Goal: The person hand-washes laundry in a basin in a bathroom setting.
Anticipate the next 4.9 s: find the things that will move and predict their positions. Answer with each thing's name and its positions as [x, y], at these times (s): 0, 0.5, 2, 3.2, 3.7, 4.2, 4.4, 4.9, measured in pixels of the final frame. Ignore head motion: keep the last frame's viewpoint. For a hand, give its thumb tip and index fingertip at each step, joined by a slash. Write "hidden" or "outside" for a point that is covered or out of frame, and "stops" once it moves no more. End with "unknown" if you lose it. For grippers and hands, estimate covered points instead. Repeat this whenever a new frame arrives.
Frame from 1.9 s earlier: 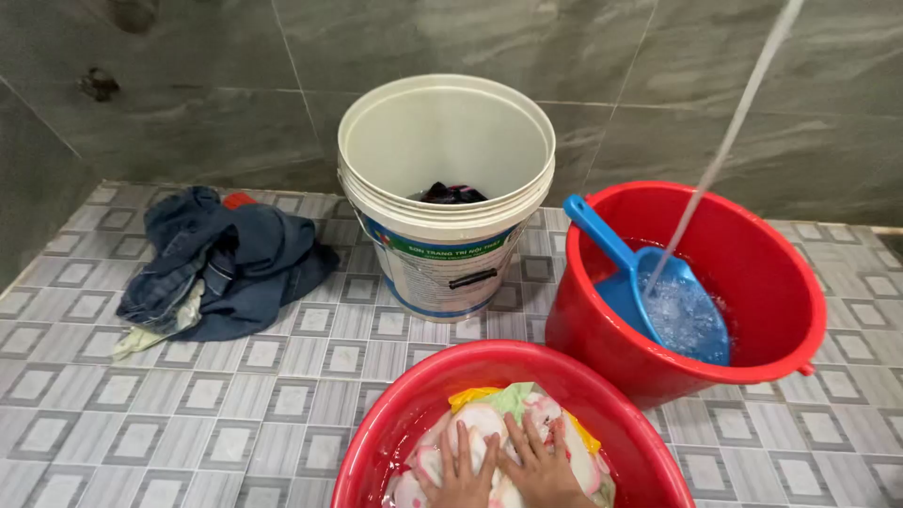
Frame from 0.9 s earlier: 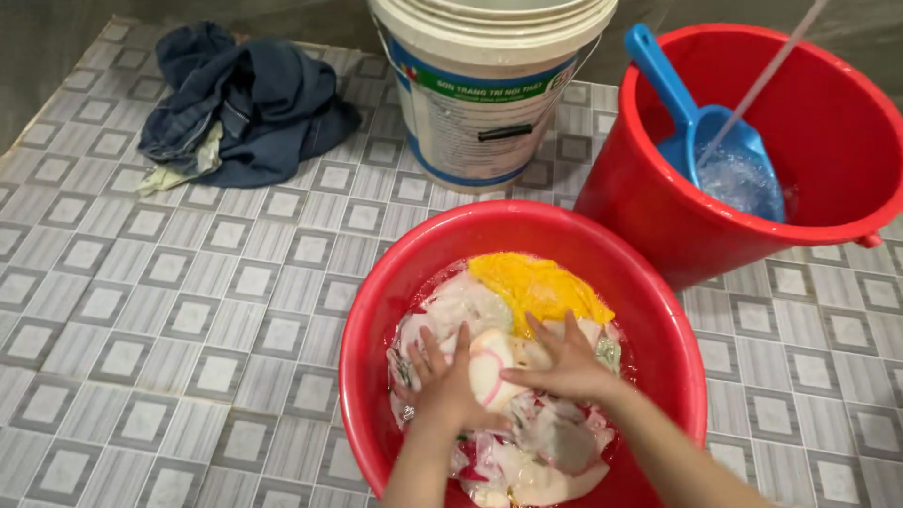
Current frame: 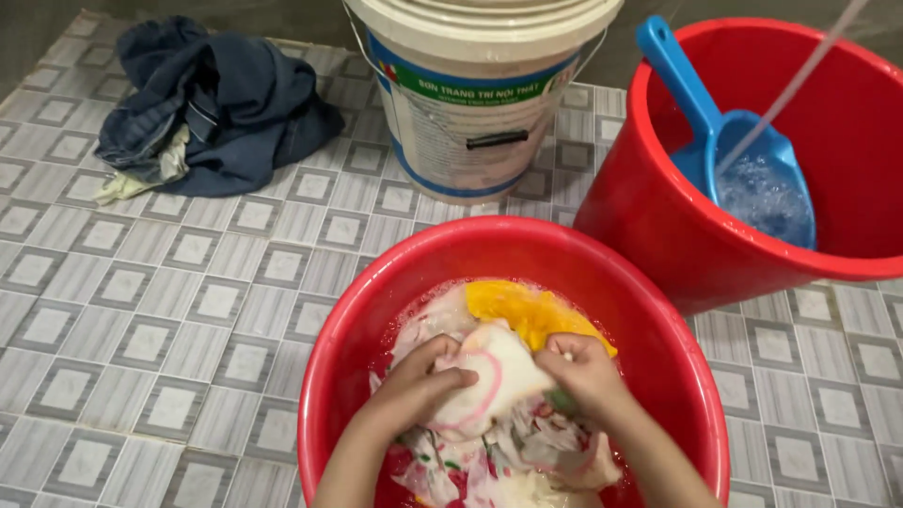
bundle of wet light-colored laundry: [491, 402] [488, 430] [501, 393] [481, 406] [484, 390] [481, 352] [483, 389] [483, 390]
yellow cloth: [533, 312] [533, 312] [520, 273] [521, 395] [521, 395] [529, 400] [468, 477] [468, 477]
small cream garment with yellow trim: hidden hidden [438, 490] [438, 490] [438, 490] [427, 366] [422, 320] [433, 322]
left hand: [464, 384]/[462, 354] [498, 405]/[448, 346] [484, 287]/[469, 299] [479, 358]/[458, 335] [451, 319]/[447, 301] [470, 294]/[449, 312] [460, 330]/[442, 350] [466, 331]/[424, 331]
right hand: [542, 352]/[550, 370] [495, 473]/[504, 360] [517, 251]/[499, 252] [508, 321]/[525, 331] [498, 322]/[506, 294] [515, 347]/[530, 306] [512, 419]/[511, 356] [484, 363]/[495, 323]

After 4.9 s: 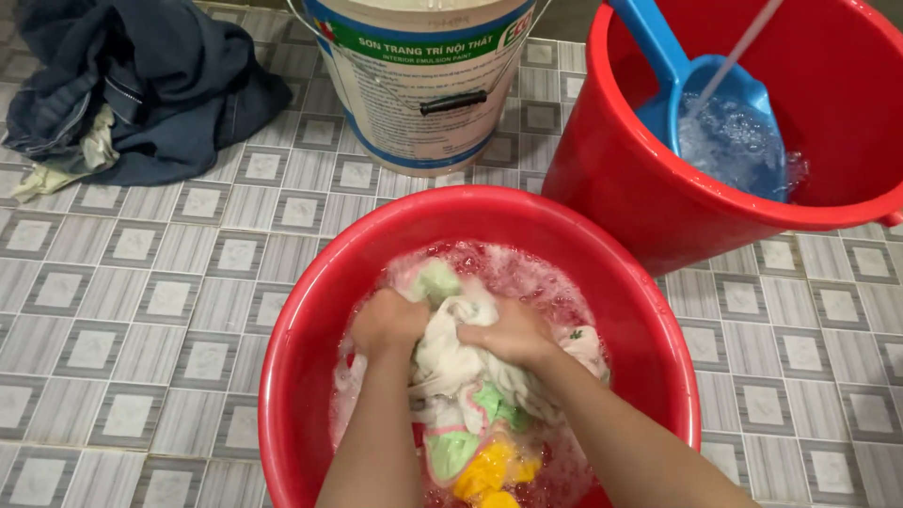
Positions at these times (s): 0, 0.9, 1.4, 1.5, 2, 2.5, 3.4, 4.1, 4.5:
bundle of wet light-colored laundry: [466, 367] [487, 387] [478, 352] [483, 340] [492, 390] [480, 383] [506, 406] [495, 419] [482, 434]
small cream garment with yellow trim: [403, 303] [425, 306] [390, 332] [393, 321] [391, 368] [391, 368] [391, 368] [428, 324] [421, 376]
left hand: [443, 307]/[400, 310] [488, 351]/[423, 269] [465, 257]/[442, 288] [477, 247]/[459, 257] [488, 312]/[435, 259] [455, 261]/[435, 283] [510, 400]/[459, 289] [431, 317]/[412, 301] [408, 320]/[404, 329]
right hand: [464, 339]/[474, 296] [473, 336]/[503, 276] [481, 288]/[483, 302] [494, 264]/[487, 282] [491, 301]/[506, 260] [486, 282]/[499, 293] [481, 347]/[509, 300] [463, 338]/[451, 259] [464, 339]/[456, 361]

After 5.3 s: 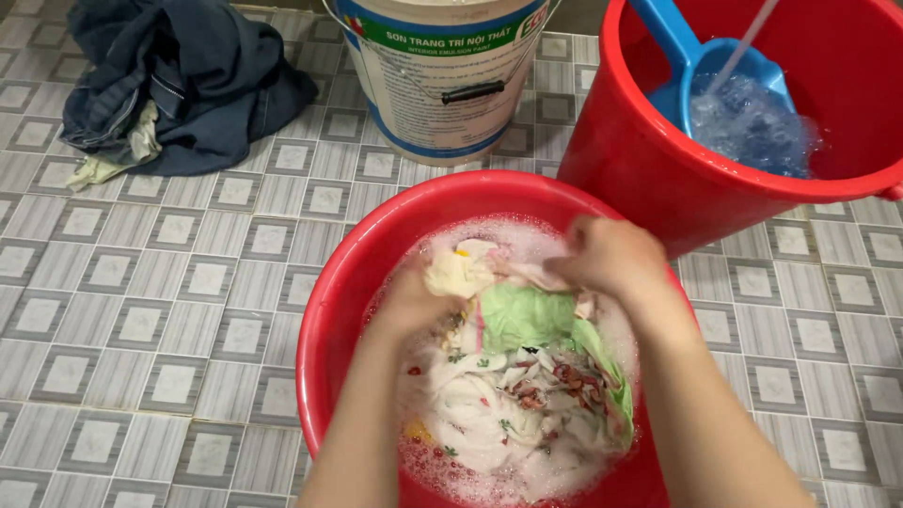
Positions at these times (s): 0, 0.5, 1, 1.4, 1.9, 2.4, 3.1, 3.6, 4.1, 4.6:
bundle of wet light-colored laundry: [515, 367] [511, 386] [529, 405] stops
small cream garment with yellow trim: [454, 271] [433, 271] [424, 304] [437, 324] [427, 263] [469, 266] [443, 272] [483, 302] [474, 298] [473, 290]
left hand: [441, 294]/[438, 260] [419, 273]/[421, 271] [379, 288]/[406, 294] [420, 290]/[443, 302] [413, 247]/[445, 253] [432, 278]/[481, 296] [470, 264]/[492, 277] [442, 274]/[415, 286] [434, 258]/[453, 252] [470, 272]/[448, 240]
right hand: [552, 273]/[578, 252] [450, 277]/[449, 276] [409, 372]/[401, 341] [416, 280]/[409, 302] [437, 271]/[434, 278] [473, 173]/[448, 197] [451, 245]/[454, 255] [483, 231]/[477, 237] [460, 253]/[455, 275] [472, 236]/[454, 259]

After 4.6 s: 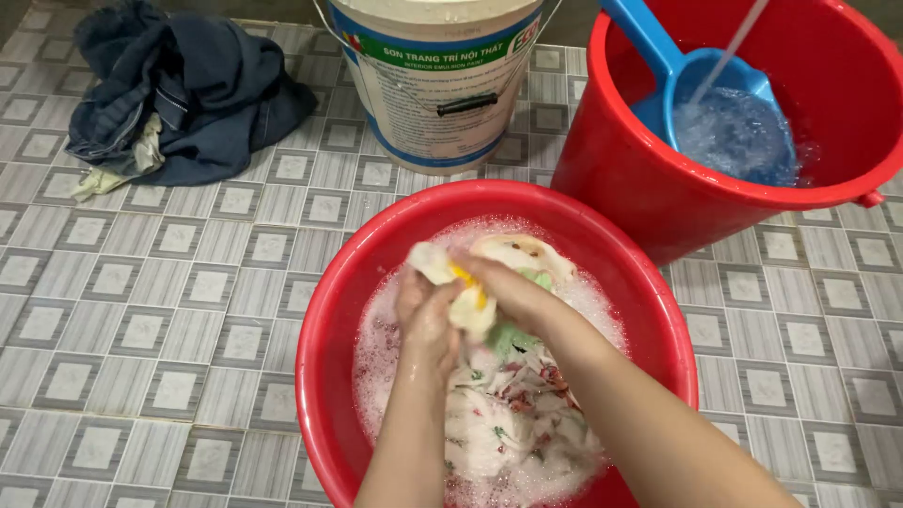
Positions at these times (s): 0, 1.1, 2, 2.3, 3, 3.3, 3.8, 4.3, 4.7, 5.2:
small cream garment with yellow trim: [459, 286] [476, 299] [412, 339] [420, 330] [442, 274] [437, 262] [466, 310] [468, 305] [411, 253] [455, 265]
left hand: [460, 276]/[439, 246] [436, 257]/[459, 238] [393, 309]/[378, 313] [395, 281]/[422, 300] [436, 269]/[454, 265] [396, 245]/[432, 243] [441, 276]/[468, 277] [443, 264]/[486, 258] [367, 246]/[409, 232] [394, 257]/[440, 266]
right hand: [462, 241]/[446, 264] [431, 214]/[456, 238] [412, 397]/[437, 385] [415, 308]/[423, 302] [444, 255]/[453, 259] [426, 269]/[441, 257] [453, 246]/[453, 270] [442, 244]/[449, 242] [430, 278]/[449, 249] [489, 233]/[481, 237]

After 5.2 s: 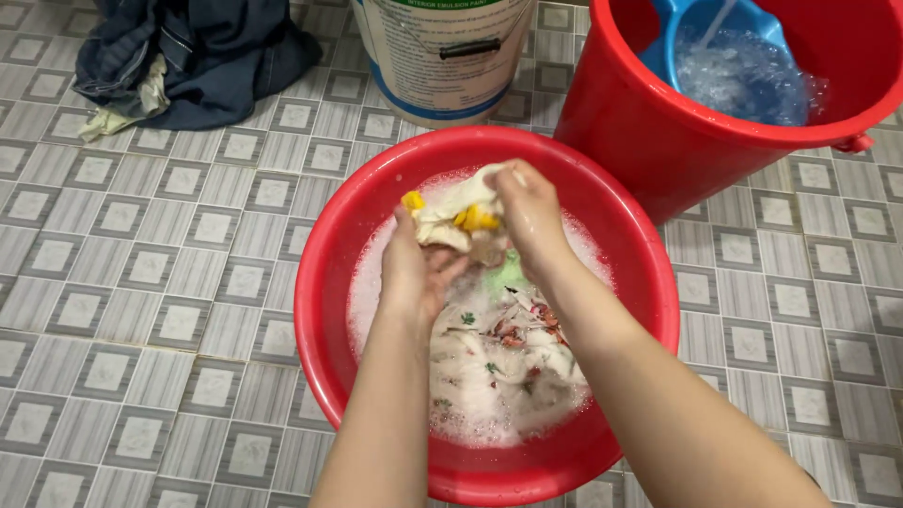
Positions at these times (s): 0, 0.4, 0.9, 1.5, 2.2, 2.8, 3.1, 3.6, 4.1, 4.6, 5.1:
small cream garment with yellow trim: [459, 214] [446, 277] [432, 275] [392, 341] [418, 286] [290, 224] [256, 233] [281, 249] stops
plain cream cloth: hidden hidden hidden [426, 276] [426, 276] [426, 276] [403, 296] [407, 359] [436, 209] [458, 275] [430, 316]
left hand: [398, 200]/[443, 213] [428, 235]/[461, 241] [405, 228]/[423, 235] [409, 268]/[371, 257] [405, 228]/[436, 242] [265, 148]/[271, 175] [328, 209]/[294, 206] [389, 272]/[375, 277] [375, 227]/[387, 222] [443, 205]/[461, 206] [448, 253]/[439, 249]
right hand: [493, 176]/[485, 181] [424, 227]/[439, 250] [427, 264]/[436, 264] [426, 397]/[429, 383] [395, 262]/[402, 264] [484, 330]/[471, 323] [428, 321]/[440, 307] [416, 424]/[428, 414] [491, 159]/[479, 198] [480, 227]/[446, 239] [433, 296]/[422, 301]

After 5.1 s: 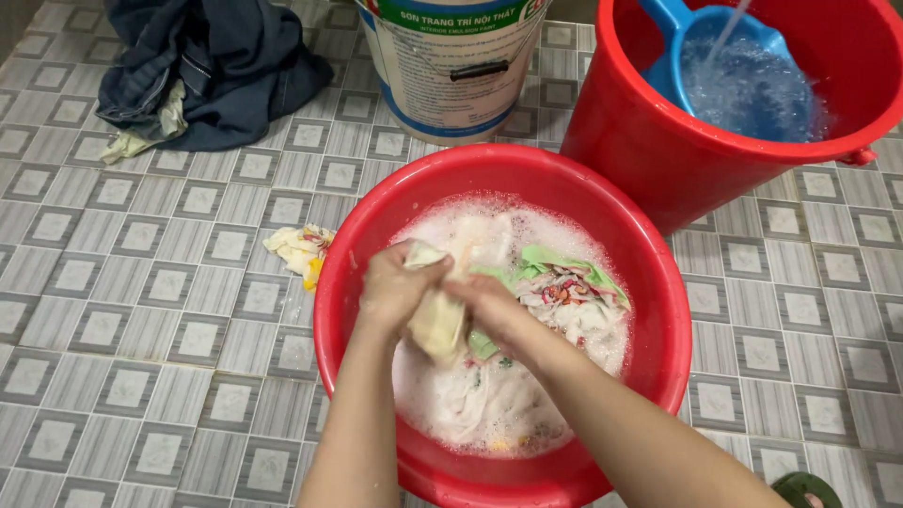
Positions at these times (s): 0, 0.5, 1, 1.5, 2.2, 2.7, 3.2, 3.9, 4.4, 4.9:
plain cream cloth: [436, 308] [434, 291] [467, 258] [408, 329] [492, 412] [470, 353] [448, 272] [462, 294] [477, 275] [469, 267]
left hand: [453, 257]/[444, 254] [417, 257]/[420, 248] [416, 277]/[417, 274] [418, 302]/[415, 304] [487, 400]/[476, 392] [476, 377]/[482, 349] [427, 233]/[457, 234] [431, 247]/[457, 242] [457, 255]/[481, 245] [440, 249]/[479, 254]
right hand: [440, 299]/[429, 305] [476, 269]/[471, 256] [492, 218]/[466, 220] [406, 362]/[419, 362] [512, 402]/[523, 402] [516, 373]/[520, 372] [480, 249]/[469, 262] [437, 242]/[450, 262] [467, 208]/[460, 224] [420, 314]/[434, 328]

